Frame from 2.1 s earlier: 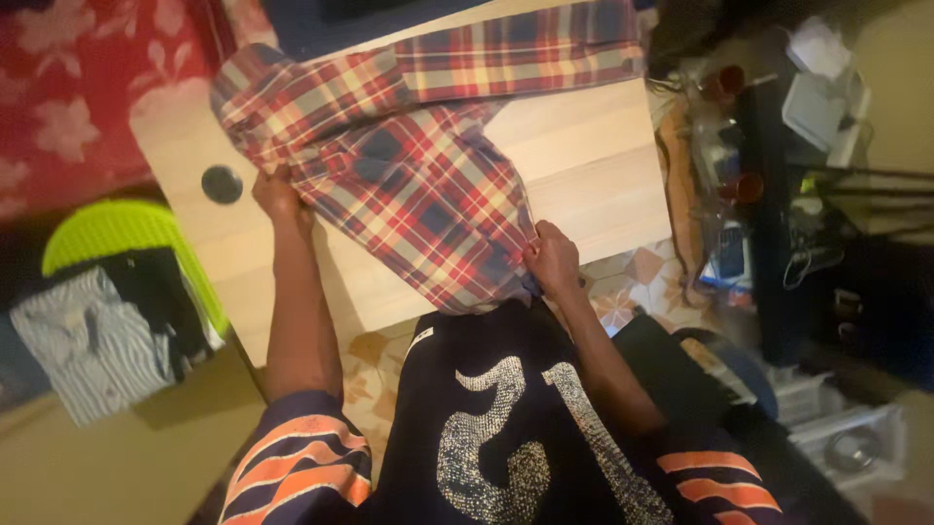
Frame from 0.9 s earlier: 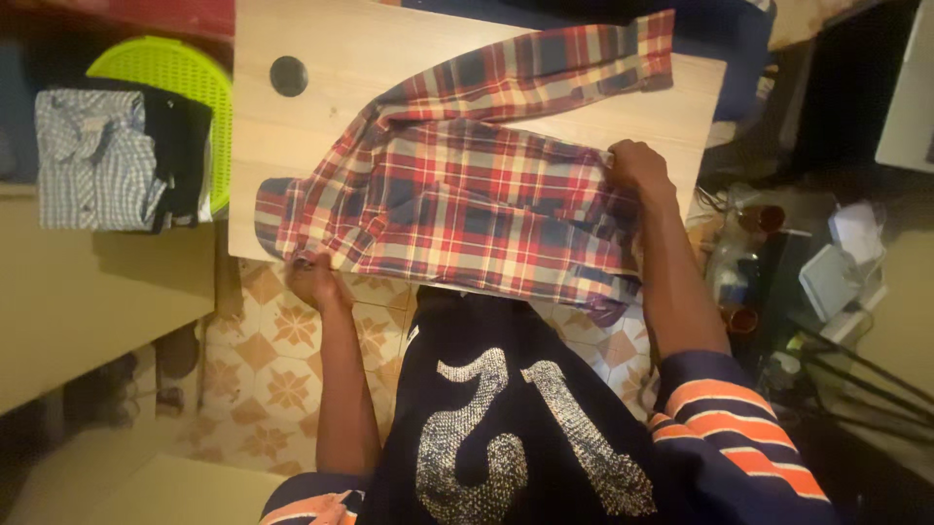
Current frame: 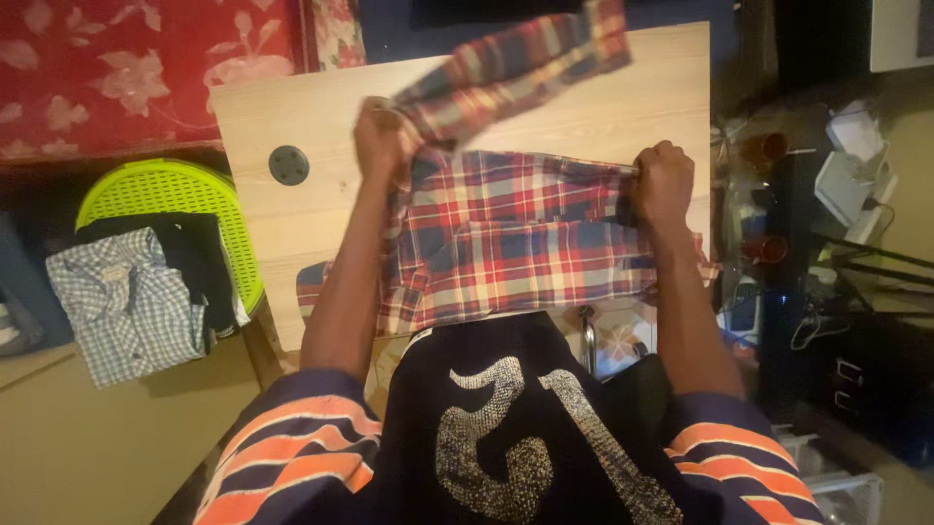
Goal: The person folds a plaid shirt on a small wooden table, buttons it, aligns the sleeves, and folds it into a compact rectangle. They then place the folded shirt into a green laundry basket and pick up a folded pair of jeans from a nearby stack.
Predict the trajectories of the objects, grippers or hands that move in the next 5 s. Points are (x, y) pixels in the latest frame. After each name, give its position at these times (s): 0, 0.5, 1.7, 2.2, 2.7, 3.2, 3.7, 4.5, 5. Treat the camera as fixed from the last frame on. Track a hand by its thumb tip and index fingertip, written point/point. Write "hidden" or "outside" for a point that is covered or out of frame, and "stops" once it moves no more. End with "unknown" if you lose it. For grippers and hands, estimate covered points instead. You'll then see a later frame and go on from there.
red plaid shirt: (489, 230) (463, 248) (453, 267) (467, 267) (468, 257) (500, 252) (504, 248) (524, 249) (529, 256)
left hand: (384, 113)/(385, 108) (338, 281)/(343, 272) (307, 277)/(311, 268) (397, 273)/(400, 264) (440, 329)/(452, 311) (407, 306)/(414, 279) (405, 263)/(404, 259) (467, 290)/(465, 282) (456, 315)/(451, 287)
right hand: (635, 174)/(639, 168) (636, 238)/(637, 235) (602, 254)/(602, 250) (474, 201)/(459, 195) (444, 237)/(452, 212) (615, 224)/(616, 226) (612, 256)/(622, 236) (672, 205)/(668, 203) (642, 249)/(651, 217)

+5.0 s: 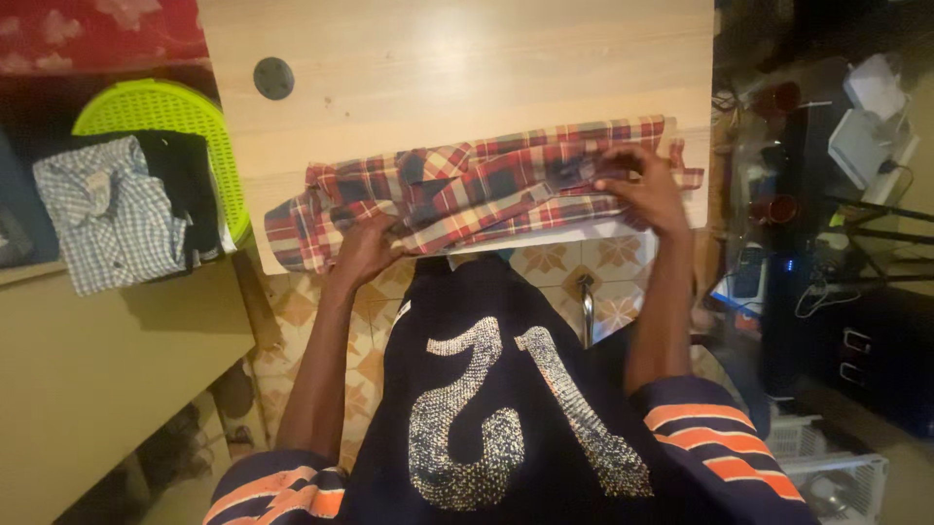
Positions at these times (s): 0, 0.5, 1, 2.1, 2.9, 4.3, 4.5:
red plaid shirt: (482, 193) (480, 202) (450, 218) (390, 261) (404, 249) (392, 285) (384, 288)
left hand: (406, 251)/(403, 221) (391, 239)/(387, 226) (361, 268)/(371, 261) (376, 281)/(381, 269) (349, 249)/(372, 238) (425, 430)/(439, 424) (408, 419)/(430, 418)
right hand: (600, 191)/(613, 158) (595, 164)/(598, 152) (398, 418)/(375, 391) outside (438, 485)/(450, 484) outside/(427, 483) (413, 521)/(409, 475)

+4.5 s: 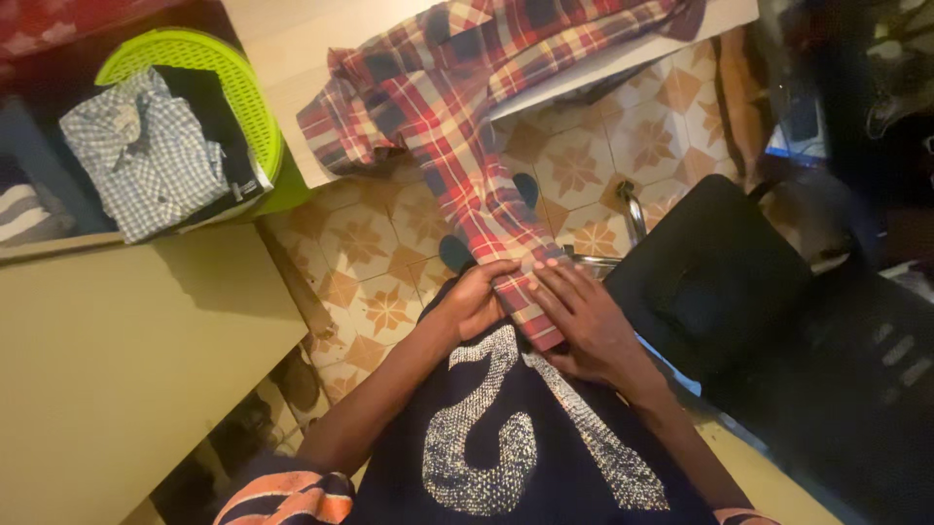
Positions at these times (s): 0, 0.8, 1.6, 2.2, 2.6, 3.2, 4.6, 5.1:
red plaid shirt: (460, 102) (469, 34) (485, 59) (474, 22) (492, 37) (487, 13) (461, 23) (482, 13)
left hand: (511, 261)/(532, 260) (444, 118)/(450, 127) (379, 71)/(369, 92) (382, 34)/(375, 29) (487, 89)/(483, 44) (471, 55)/outside (544, 30)/outside (573, 16)/outside
right hand: (546, 348)/(534, 287) (601, 152)/(589, 139) outside outside (548, 1)/outside outside outside outside

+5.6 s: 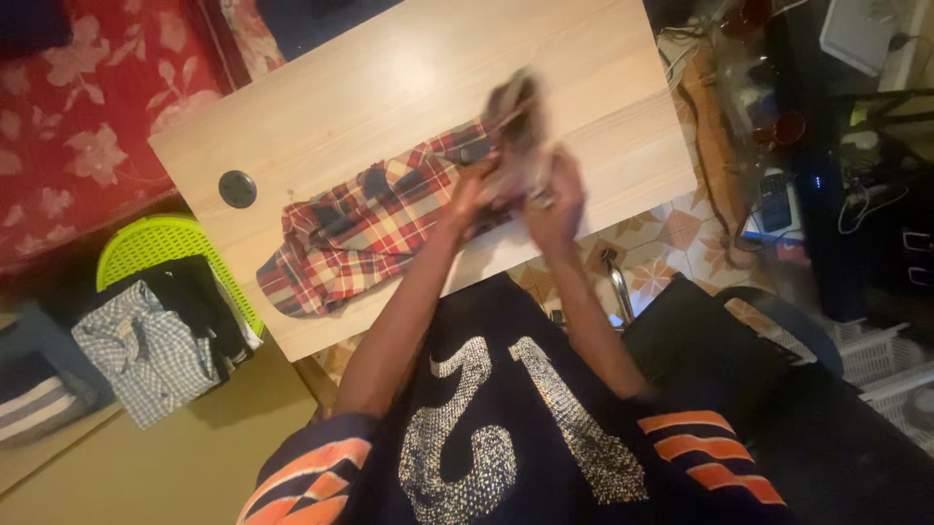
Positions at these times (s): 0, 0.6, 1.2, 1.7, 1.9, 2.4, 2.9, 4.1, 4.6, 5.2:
red plaid shirt: (416, 201) (382, 227) (375, 240) (385, 236) (384, 236) (386, 235) (387, 235) (319, 268) (316, 266) (323, 264)
left hand: (490, 162)/(510, 168) (429, 206)/(418, 197) (432, 217)/(416, 206) (451, 206)/(448, 194) (449, 193)/(440, 181) (457, 244)/(446, 218) (469, 242)/(464, 225) (282, 277)/(271, 272) (320, 269)/(293, 240) (320, 259)/(290, 218)
right hand: (527, 179)/(546, 154) (449, 266)/(443, 218) (490, 217)/(484, 203) (483, 193)/(490, 172) (485, 188)/(513, 154) (503, 181)/(511, 177) (501, 172)/(510, 161) (341, 279)/(330, 235) (320, 284)/(312, 230) (341, 276)/(343, 249)

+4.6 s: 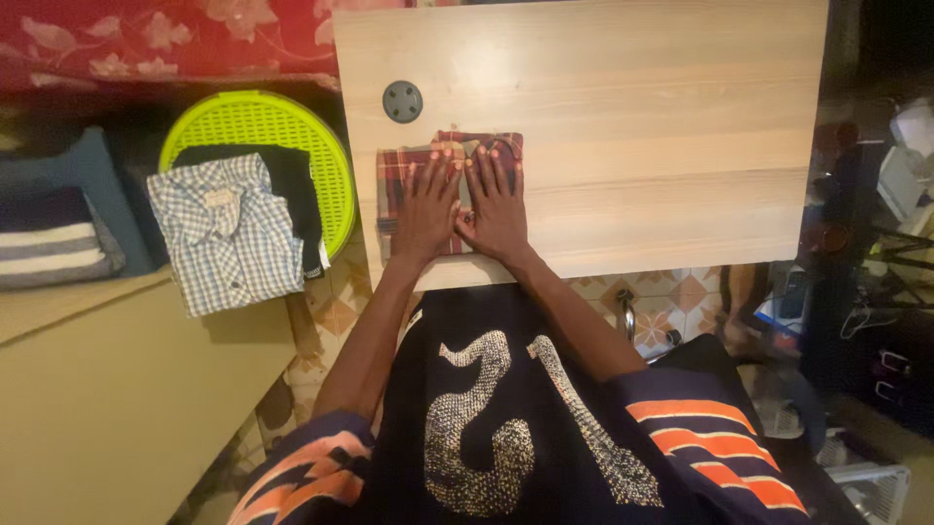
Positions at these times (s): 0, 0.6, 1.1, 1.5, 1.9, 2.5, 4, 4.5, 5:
red plaid shirt: (455, 193) (456, 194) (486, 217) (480, 185) (543, 166) (546, 169) (528, 203) stops
left hand: (456, 197)/(450, 158) (451, 188)/(443, 136) (473, 222)/(461, 202) (518, 265)/(520, 232) (536, 265)/(524, 248) (494, 180)/(486, 180) (513, 152)/(508, 154) (501, 162)/(499, 177) (500, 154)/(501, 139)
right hand: (449, 211)/(469, 157) (473, 212)/(488, 188) (489, 226)/(494, 212) (519, 205)/(515, 192) (563, 207)/(553, 202) (589, 199)/(591, 189) (589, 172)/(576, 176) (599, 170)/(583, 175) (578, 178)/(581, 163)

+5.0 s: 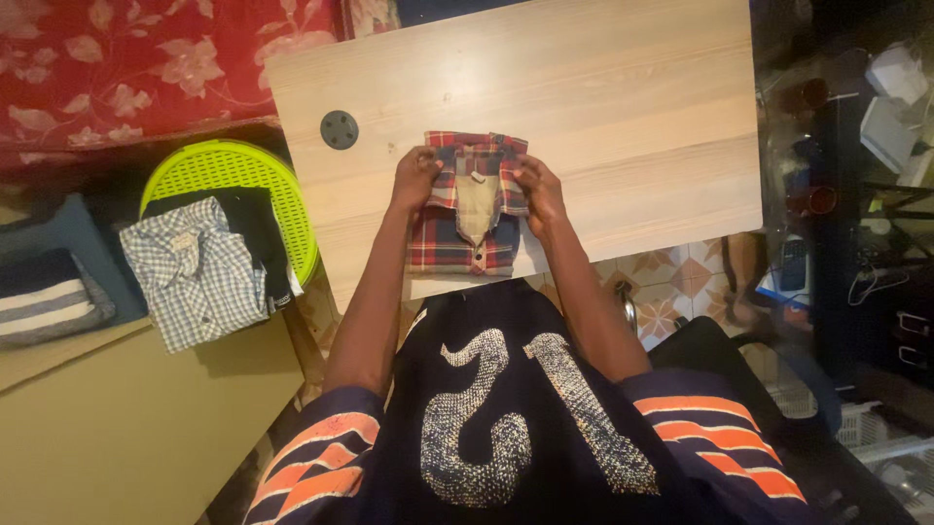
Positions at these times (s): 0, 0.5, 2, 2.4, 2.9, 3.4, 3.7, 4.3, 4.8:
left hand: (441, 163)/(440, 149) (434, 164)/(438, 142) (486, 210)/(477, 205) (490, 204)/(477, 201) (487, 208)/(485, 204) (488, 207)/(488, 208) (487, 207)/(486, 208) (435, 203)/(432, 188) (431, 201)/(430, 195)
right hand: (515, 174)/(516, 159) (525, 168)/(526, 150) (491, 215)/(491, 231) (512, 214)/(508, 224) (499, 222)/(498, 227) (500, 208)/(503, 214) (496, 210)/(493, 219) (518, 195)/(527, 180) (509, 222)/(511, 204)

